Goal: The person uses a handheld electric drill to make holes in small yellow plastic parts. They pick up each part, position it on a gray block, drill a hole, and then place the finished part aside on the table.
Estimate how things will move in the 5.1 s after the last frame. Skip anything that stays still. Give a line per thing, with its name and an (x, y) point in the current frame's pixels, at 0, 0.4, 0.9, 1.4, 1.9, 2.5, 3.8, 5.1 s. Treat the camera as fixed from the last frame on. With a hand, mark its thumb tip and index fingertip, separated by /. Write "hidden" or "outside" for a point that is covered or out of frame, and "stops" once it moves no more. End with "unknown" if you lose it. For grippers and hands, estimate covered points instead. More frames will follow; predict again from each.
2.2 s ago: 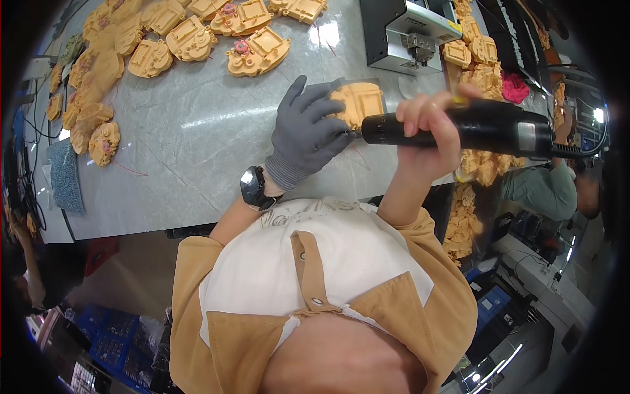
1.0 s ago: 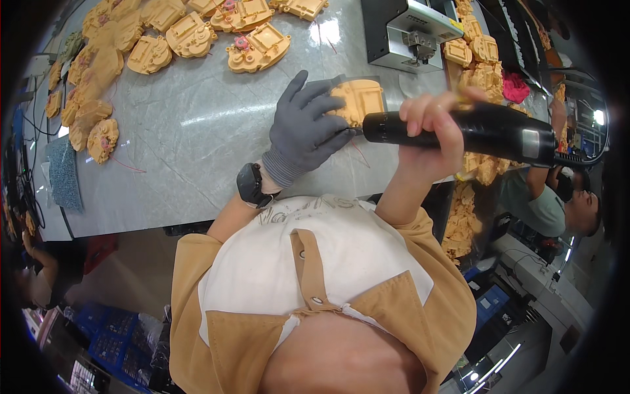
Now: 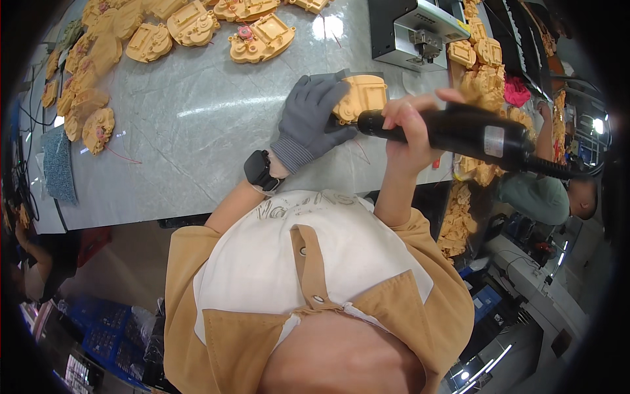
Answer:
black electric drill: (451, 130) (443, 128) (425, 139) (494, 52) (468, 103) (431, 39) (477, 144) (469, 168)
yellow plastic part: (359, 98) (359, 96) (359, 97) (362, 102) (357, 100) (357, 103) (182, 172) (120, 94)
yellow plastic part: (98, 130) (98, 130) (98, 130) (98, 130) (98, 130) (98, 130) (98, 130) (377, 80)
left hand: (349, 130)/(346, 84) (355, 129)/(347, 86) (348, 127)/(345, 85) (351, 131)/(349, 86) (353, 129)/(345, 77) (351, 131)/(346, 79) (191, 188)/(165, 170) (359, 114)/(353, 70)
right hand: (406, 107)/(441, 88) (389, 103)/(426, 91) (364, 108)/(394, 93) (475, 32)/(494, 33) (416, 73)/(453, 60) (371, 35)/(400, 23) (487, 132)/(498, 125) (470, 151)/(472, 150)

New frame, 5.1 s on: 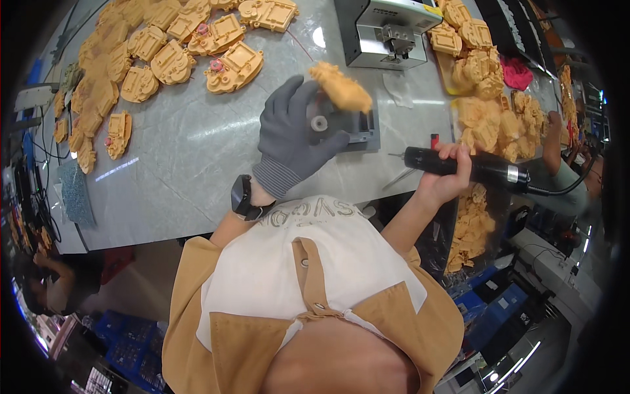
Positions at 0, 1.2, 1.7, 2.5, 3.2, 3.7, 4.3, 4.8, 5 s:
black electric drill: (465, 166) (438, 153) (437, 153) (499, 113) (464, 25) (494, 68) (465, 76) (440, 119) (434, 112)
yellow plastic part: (341, 89) (350, 108) (361, 136) (361, 121) (321, 113) (328, 114) stops
left hand: (335, 126)/(320, 83) (342, 127)/(328, 89) (352, 156)/(370, 104) (360, 140)/(372, 93) (333, 132)/(315, 72) (327, 145)/(317, 89) (328, 147)/(315, 87) (324, 145)/(321, 91) (326, 145)/(320, 91)
right hand: (463, 147)/(466, 146) (420, 131)/(440, 126) (419, 130)/(438, 125) (483, 80)/(508, 82) (436, 3)/outside (462, 36)/(490, 34) (431, 51)/(460, 38) (391, 103)/(425, 75) (382, 99)/(415, 72)

